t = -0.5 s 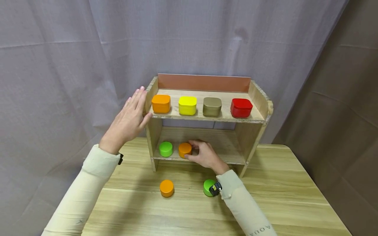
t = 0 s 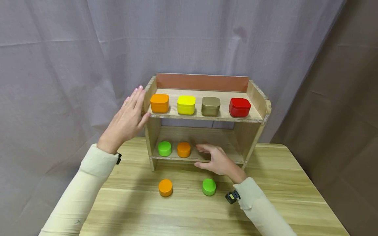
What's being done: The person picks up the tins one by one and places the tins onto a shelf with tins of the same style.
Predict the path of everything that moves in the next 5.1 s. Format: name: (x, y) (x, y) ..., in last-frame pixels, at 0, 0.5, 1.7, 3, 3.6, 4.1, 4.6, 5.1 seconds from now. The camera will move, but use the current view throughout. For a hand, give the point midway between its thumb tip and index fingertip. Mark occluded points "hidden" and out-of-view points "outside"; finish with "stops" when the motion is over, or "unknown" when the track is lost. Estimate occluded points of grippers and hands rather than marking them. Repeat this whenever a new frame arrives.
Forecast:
round green tin: (209, 187) (209, 187) (209, 187) (207, 165) (203, 153) stops
right hand: (202, 155) (213, 170) (215, 187) (214, 166) (210, 153) (209, 150) (208, 151) (211, 151)

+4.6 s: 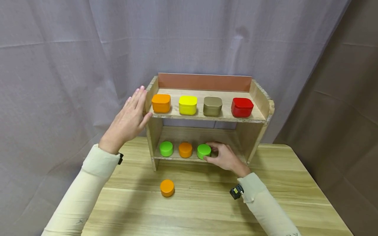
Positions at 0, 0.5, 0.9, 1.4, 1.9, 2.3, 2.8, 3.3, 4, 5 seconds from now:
round orange tin: (168, 188) (168, 188) (168, 188) (168, 188) (168, 188) (168, 188) (167, 188) (169, 188) (189, 185) (227, 161)
right hand: (210, 151) (213, 151) (213, 152) (198, 166) (185, 178) (178, 185) (174, 187) (175, 188) (195, 185) (233, 161)

